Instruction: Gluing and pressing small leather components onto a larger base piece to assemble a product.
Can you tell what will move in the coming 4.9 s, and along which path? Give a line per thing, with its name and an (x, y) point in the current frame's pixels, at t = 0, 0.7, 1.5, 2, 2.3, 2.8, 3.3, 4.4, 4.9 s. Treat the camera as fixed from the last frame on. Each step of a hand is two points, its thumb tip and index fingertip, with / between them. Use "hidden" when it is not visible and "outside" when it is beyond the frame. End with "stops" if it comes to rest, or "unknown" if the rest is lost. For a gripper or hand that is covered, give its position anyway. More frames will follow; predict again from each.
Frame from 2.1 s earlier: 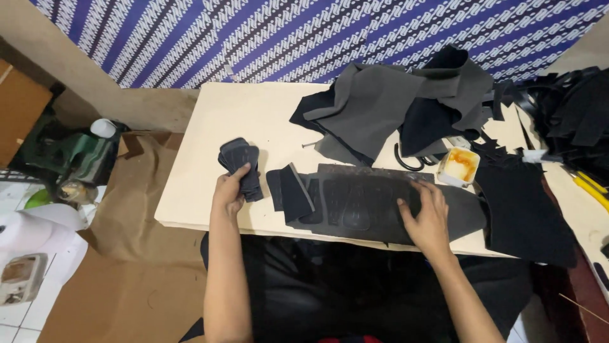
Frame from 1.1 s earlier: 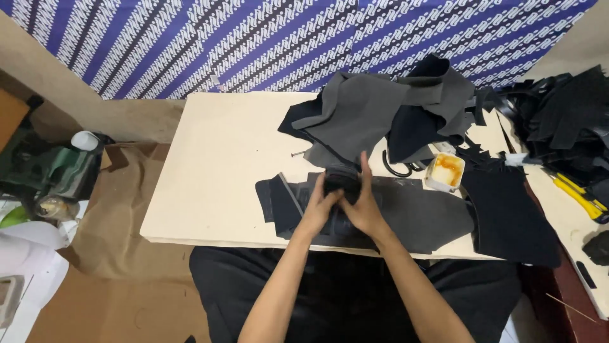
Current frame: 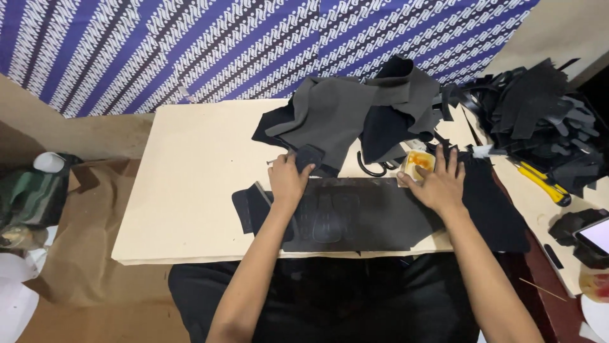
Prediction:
small tapered leather piece: hidden (310, 173) (351, 255) (336, 282) (339, 296) (329, 308) (332, 308) (349, 280) (342, 259)
left hand: (313, 164)/(295, 156) (303, 166)/(309, 168) (332, 253)/(357, 258) (346, 262)/(358, 263) (354, 273)/(361, 274) (350, 282)/(358, 282) (352, 280)/(361, 282) (345, 257)/(350, 258) (335, 239)/(338, 239)
right hand: (401, 176)/(416, 173) (421, 174)/(427, 177) (362, 233)/(378, 186) (382, 263)/(367, 248) (376, 270)/(361, 265) (379, 267)/(358, 266) (387, 275)/(362, 274) (363, 263)/(349, 240) (360, 274)/(352, 258)

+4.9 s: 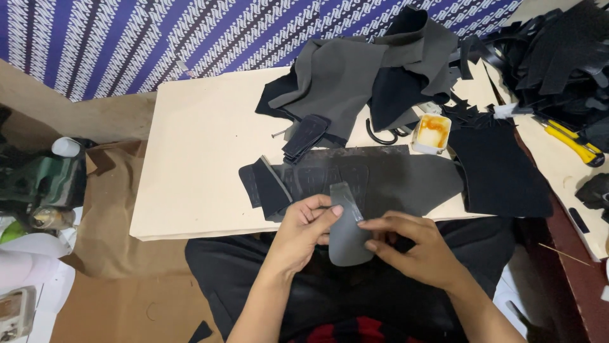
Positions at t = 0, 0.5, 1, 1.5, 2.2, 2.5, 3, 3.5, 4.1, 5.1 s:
small tapered leather piece: (348, 229) (342, 218) (331, 206) (352, 201) (342, 225) (337, 223) (337, 221) (349, 252) (345, 231) (348, 227)
left hand: (340, 208)/(344, 209) (344, 216)/(354, 218) (334, 205)/(341, 198) (332, 214)/(322, 206) (348, 219)/(352, 213) (345, 219)/(352, 213) (350, 219)/(353, 211) (369, 257)/(374, 249) (348, 217)/(350, 204) (342, 216)/(347, 209)
right hand: (366, 243)/(358, 227) (374, 248)/(358, 226) (365, 253)/(360, 222) (371, 215)/(400, 172) (407, 138)/(426, 125) (414, 128)/(427, 139) (428, 147)/(435, 156) (384, 229)/(365, 221) (387, 231)/(367, 219) (374, 228)/(383, 197)

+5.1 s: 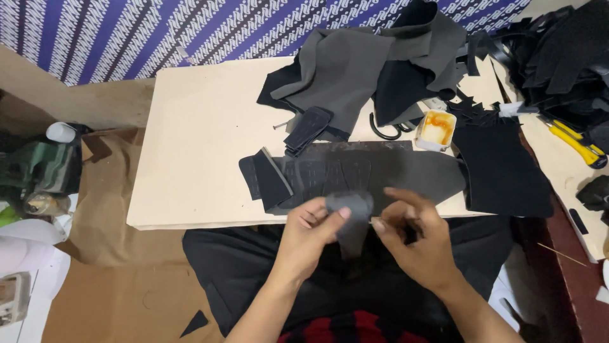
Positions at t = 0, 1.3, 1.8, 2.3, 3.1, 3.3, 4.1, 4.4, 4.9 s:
small tapered leather piece: (351, 221) (341, 202) (330, 195) (374, 233) (383, 182) (380, 182) stops
left hand: (345, 210)/(350, 203) (349, 208)/(355, 201) (337, 200)/(339, 196) (372, 233)/(373, 236) (356, 204)/(364, 192) (357, 206)/(364, 192) (369, 214)/(376, 198) (372, 216)/(377, 198) (373, 224)/(375, 206)
right hand: (377, 223)/(388, 192) (390, 222)/(364, 216) (400, 239)/(370, 248) (394, 236)/(386, 204) (387, 187)/(405, 162) (385, 187)/(404, 168) (384, 189)/(402, 169) (395, 186)/(410, 159) (369, 201)/(376, 164)

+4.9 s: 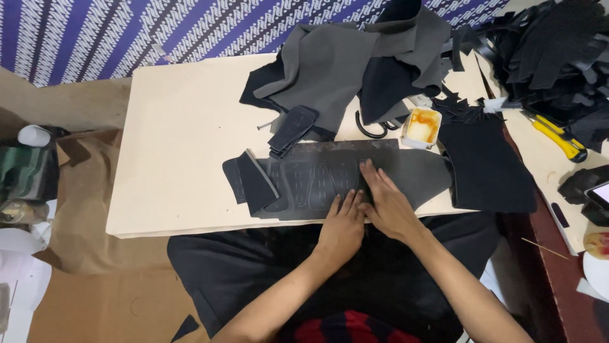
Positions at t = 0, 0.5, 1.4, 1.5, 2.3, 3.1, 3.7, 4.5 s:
long grey and black base strip: (409, 175) (409, 175) (409, 175) (409, 175) (397, 181) (400, 180) (400, 180) (390, 181)
left hand: (361, 223)/(364, 205) (355, 205)/(361, 187) (296, 184)/(287, 168) (274, 185)/(256, 172) (274, 186)/(269, 191) (277, 178)/(260, 159) (284, 181)/(265, 164) (231, 190)/(211, 187)
right hand: (357, 201)/(364, 163) (373, 157)/(379, 122) (325, 183)/(342, 143) (326, 182)/(342, 143) (327, 178)/(343, 141) (325, 180)/(340, 143) (329, 185)/(346, 144) (384, 187)/(407, 161)

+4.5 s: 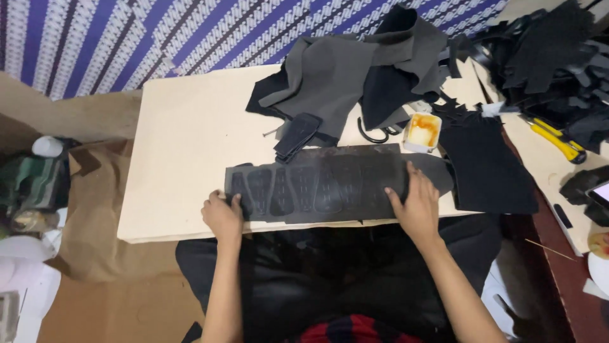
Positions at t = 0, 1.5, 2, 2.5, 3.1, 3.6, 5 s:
long grey and black base strip: (392, 185) (407, 184) (394, 187) (384, 191) (380, 191) stops
left hand: (237, 196)/(218, 193) (284, 186)/(281, 187) (259, 193)/(259, 187) (242, 193)/(241, 183) (251, 197)/(228, 178) (324, 220)/(333, 207) (363, 226)/(357, 187)
right hand: (386, 191)/(408, 165) (424, 186)/(457, 166) (431, 180)/(460, 155) (431, 179)/(449, 148) (444, 191)/(480, 155) (431, 192)/(429, 177) (398, 196)/(423, 163)

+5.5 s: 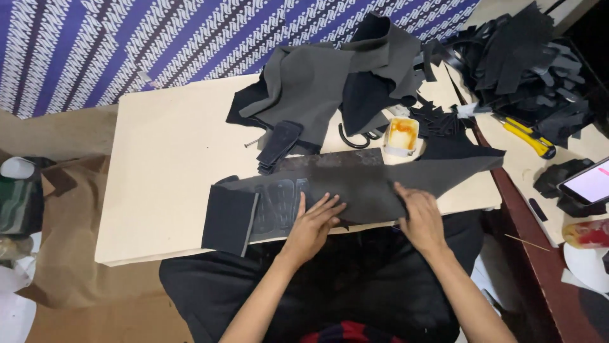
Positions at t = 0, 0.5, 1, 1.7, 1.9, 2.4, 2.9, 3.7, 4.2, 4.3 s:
small tapered leather piece: hidden hidden hidden hidden hidden hidden (281, 133) (296, 202) (317, 257) (319, 268)
long grey and black base strip: (366, 195) (378, 196) (380, 194) (375, 192) (369, 192) stops
left hand: (340, 219)/(348, 204) (339, 225)/(348, 211) (338, 216)/(344, 204) (337, 214)/(342, 200) (358, 210)/(354, 182) (284, 150)/(266, 139) (281, 148)/(265, 135) (276, 182)/(293, 173) (339, 234)/(338, 234) (339, 239)/(345, 248)
right hand: (401, 211)/(397, 189) (531, 196)/(559, 170) (472, 171)/(539, 160) (504, 144)/(515, 123) (484, 142)/(507, 129) (386, 148)/(401, 134) (401, 132)/(408, 133) (400, 138)/(411, 149) (372, 228)/(361, 213) (367, 239)/(353, 231)

